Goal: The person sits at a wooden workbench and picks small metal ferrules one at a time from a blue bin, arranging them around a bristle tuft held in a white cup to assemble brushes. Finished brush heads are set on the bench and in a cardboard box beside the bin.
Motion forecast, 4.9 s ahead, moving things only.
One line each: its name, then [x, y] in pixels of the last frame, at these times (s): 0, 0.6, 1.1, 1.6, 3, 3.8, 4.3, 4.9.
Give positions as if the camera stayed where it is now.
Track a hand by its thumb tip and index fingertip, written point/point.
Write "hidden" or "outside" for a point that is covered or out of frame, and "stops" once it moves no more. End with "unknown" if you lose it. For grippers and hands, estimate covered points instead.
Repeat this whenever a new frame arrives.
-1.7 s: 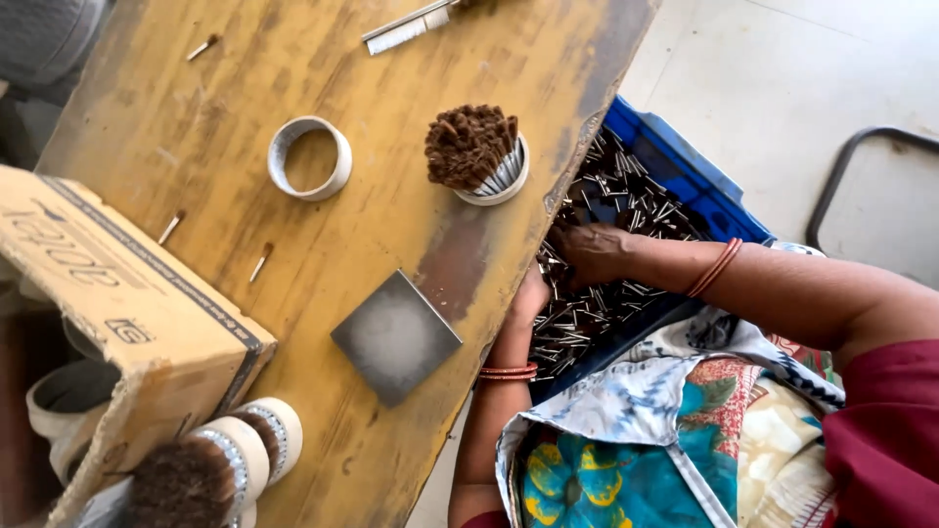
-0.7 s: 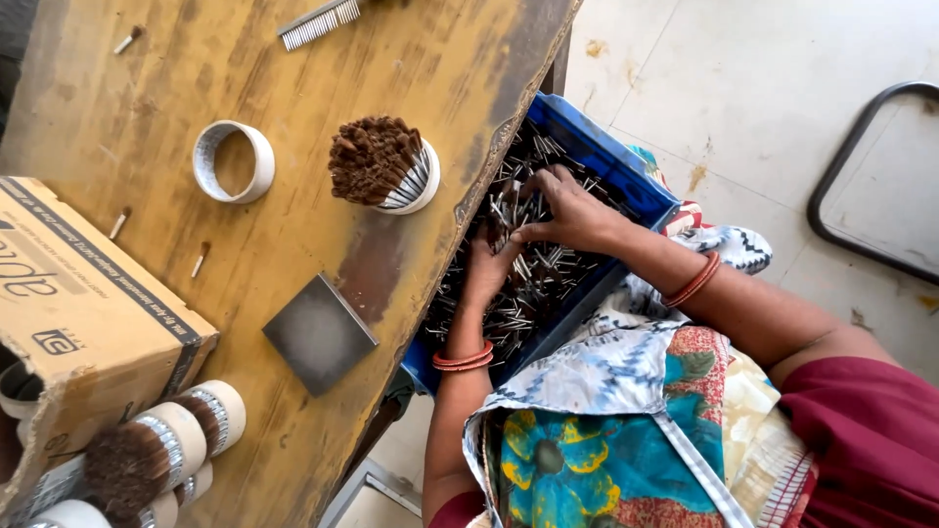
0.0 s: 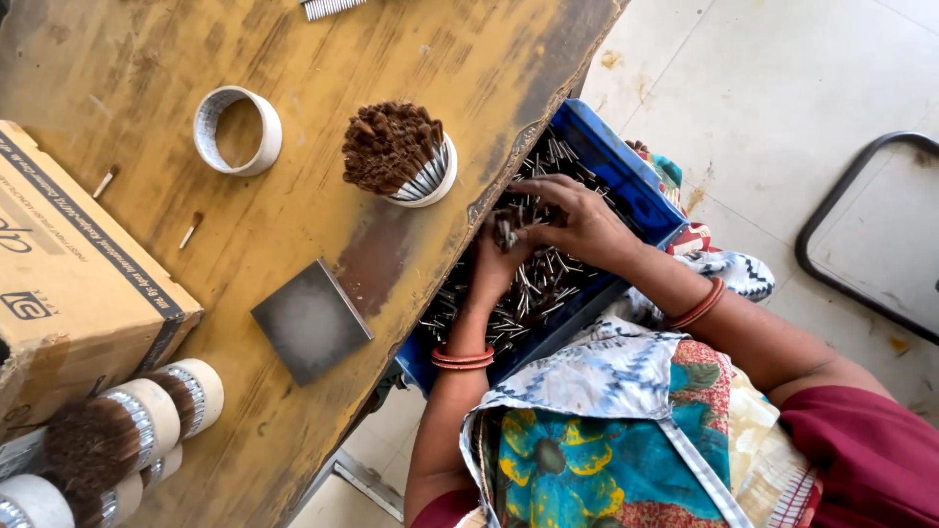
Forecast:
bunch of brown bristle tufts in metal ferrules: [508, 230] [493, 231] [513, 244] [503, 237] [506, 252] [500, 229] [490, 237] [494, 251]
left hand: [532, 236]/[517, 214] [513, 229]/[513, 220] [512, 216]/[525, 220] [539, 241]/[533, 228] [504, 219]/[516, 215] [538, 241]/[521, 208] [477, 215]/[489, 210] [515, 226]/[513, 214]
right hand: [525, 234]/[515, 189] [518, 245]/[512, 231] [529, 226]/[520, 214] [529, 253]/[512, 247] [520, 255]/[510, 240] [537, 197]/[530, 188] [519, 272]/[484, 270] [513, 269]/[499, 233]

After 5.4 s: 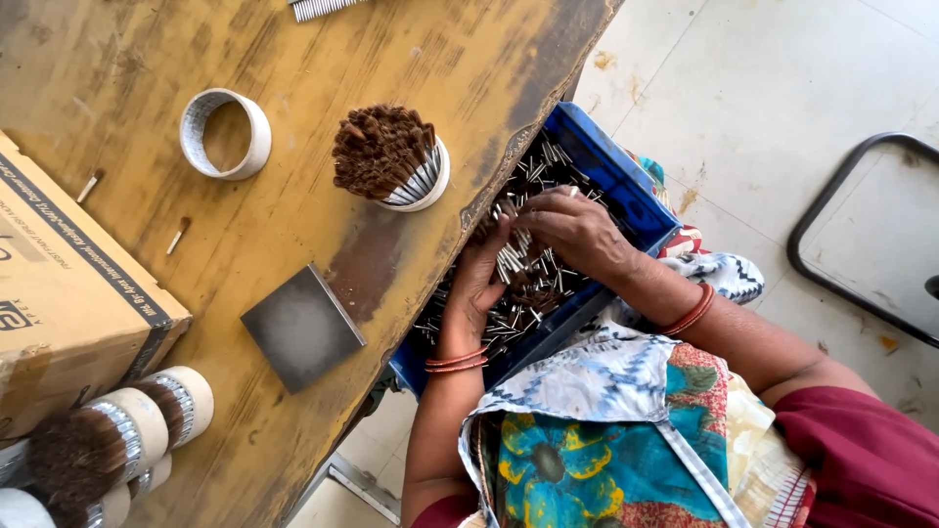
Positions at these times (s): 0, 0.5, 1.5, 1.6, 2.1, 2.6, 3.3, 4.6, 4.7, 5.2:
bunch of brown bristle tufts in metal ferrules: [505, 249] [496, 239] [498, 233] [494, 230] [484, 240] [495, 234] [497, 241] [483, 231] [500, 241] [490, 256]
left hand: [506, 220]/[515, 213] [527, 239]/[520, 223] [526, 242]/[521, 226] [523, 239]/[517, 224] [474, 210]/[485, 199] [499, 213]/[516, 209] [509, 225]/[505, 215] [495, 230]/[494, 212] [518, 241]/[515, 224] [511, 257]/[510, 247]
right hand: [533, 236]/[519, 223] [513, 257]/[500, 223] [517, 250]/[502, 213] [523, 251]/[506, 240] [522, 258]/[486, 248] [515, 283]/[507, 255] [530, 228]/[519, 211] [522, 254]/[510, 233] [521, 242]/[515, 232] [520, 294]/[489, 246]

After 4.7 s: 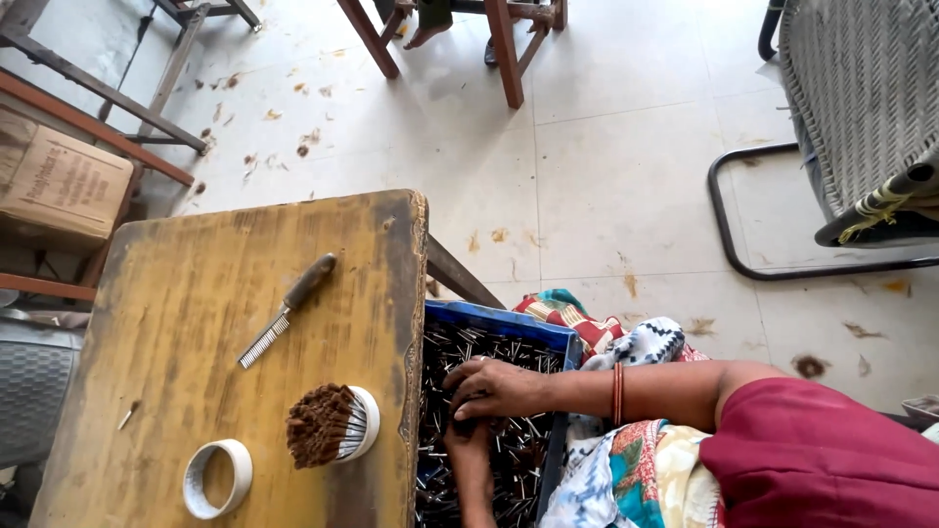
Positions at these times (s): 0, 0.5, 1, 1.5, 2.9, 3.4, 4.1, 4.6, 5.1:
bunch of brown bristle tufts in metal ferrules: [462, 422] [467, 438] [467, 434] [476, 415] [462, 425] [460, 441] [444, 422] [425, 409] [421, 427]
left hand: [484, 409]/[476, 396] [490, 423]/[490, 414] [477, 425]/[470, 412] [508, 416]/[438, 393] [445, 420]/[454, 405] [482, 431]/[460, 410] [471, 407]/[454, 396] [452, 397]/[443, 387] [447, 412]/[426, 393]
right hand: [461, 418]/[456, 412] [496, 456]/[451, 434] [481, 456]/[452, 441] [467, 424]/[468, 414] [458, 405]/[450, 400] [491, 459]/[437, 436] [483, 455]/[425, 406] [456, 415]/[438, 409] [448, 421]/[422, 392]

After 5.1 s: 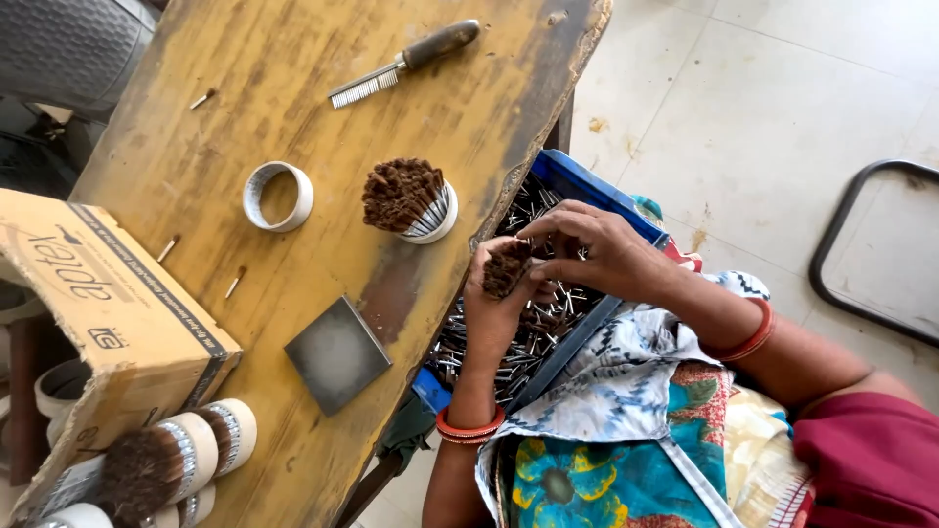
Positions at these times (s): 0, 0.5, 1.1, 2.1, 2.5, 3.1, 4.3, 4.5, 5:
bunch of brown bristle tufts in metal ferrules: [505, 268] [421, 226] [347, 230] [405, 254] [437, 222] [427, 192] hidden hidden hidden
white ring cup filled with bristle tufts: [409, 201] [409, 201] [409, 201] [409, 201] [416, 197] [426, 191] [408, 198] [404, 197] [397, 198]
left hand: [537, 268]/[520, 240] [452, 228]/[435, 191] [366, 210]/[378, 216] [421, 224]/[380, 190] [484, 261]/[380, 186] [477, 225]/[368, 148] [446, 186]/[388, 139] [428, 170]/[412, 156] [412, 174]/[403, 162]
right hand: [539, 277]/[526, 236] [453, 213]/[436, 199] [431, 245]/[428, 236] [421, 276]/[406, 263] [447, 250]/[433, 240] [462, 223]/[469, 216] [438, 249]/[455, 189] [438, 226]/[448, 193] [442, 199]/[429, 167]

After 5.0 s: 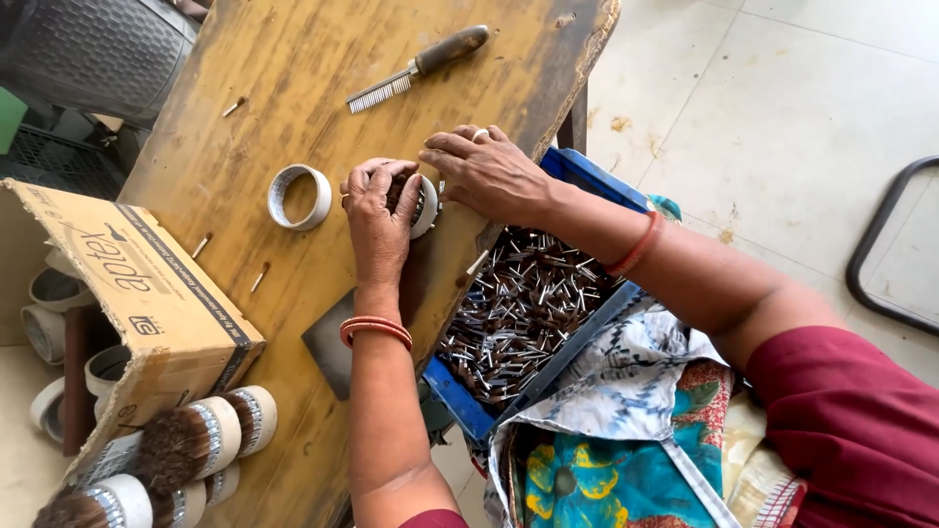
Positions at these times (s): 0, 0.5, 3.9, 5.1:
white ring cup filled with bristle tufts: [408, 202] [392, 224] stops
left hand: [419, 179]/[411, 168] [543, 273]/[543, 244] unknown
right hand: [448, 202]/[436, 173] [569, 247]/[576, 240] [576, 268]/[589, 260] [573, 308]/[594, 303]

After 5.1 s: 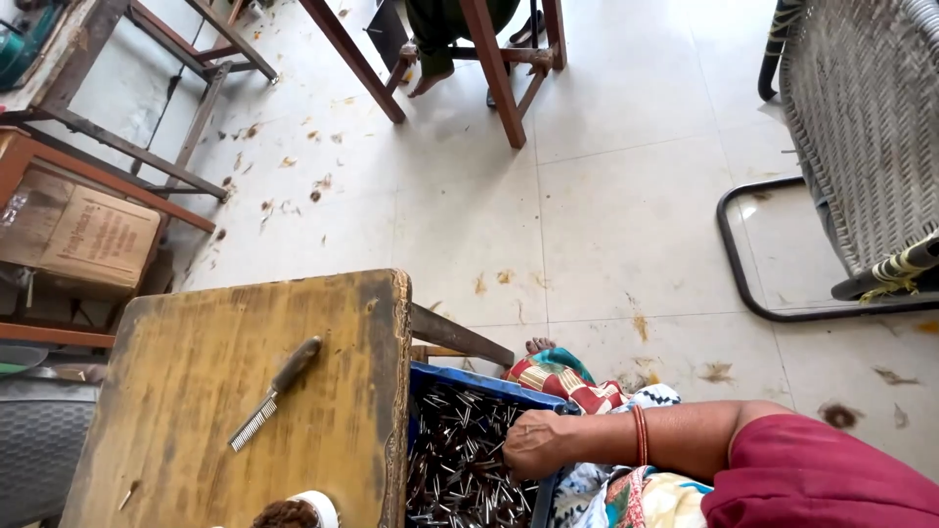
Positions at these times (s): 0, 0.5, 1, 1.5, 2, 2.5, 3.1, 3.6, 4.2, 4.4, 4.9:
bunch of brown bristle tufts in metal ferrules: hidden hidden hidden hidden [483, 478] [472, 489] [481, 475] [479, 476] [474, 468] [475, 468] [452, 501]
right hand: [515, 483]/[531, 463] [523, 480]/[539, 457] [520, 484]/[540, 460] [521, 497]/[536, 476] [504, 496]/[478, 445] [478, 509]/[470, 492] [470, 479]/[459, 476] [480, 491]/[466, 489] [470, 498]/[449, 474] [484, 499]/[463, 501] [465, 521]/[455, 505]

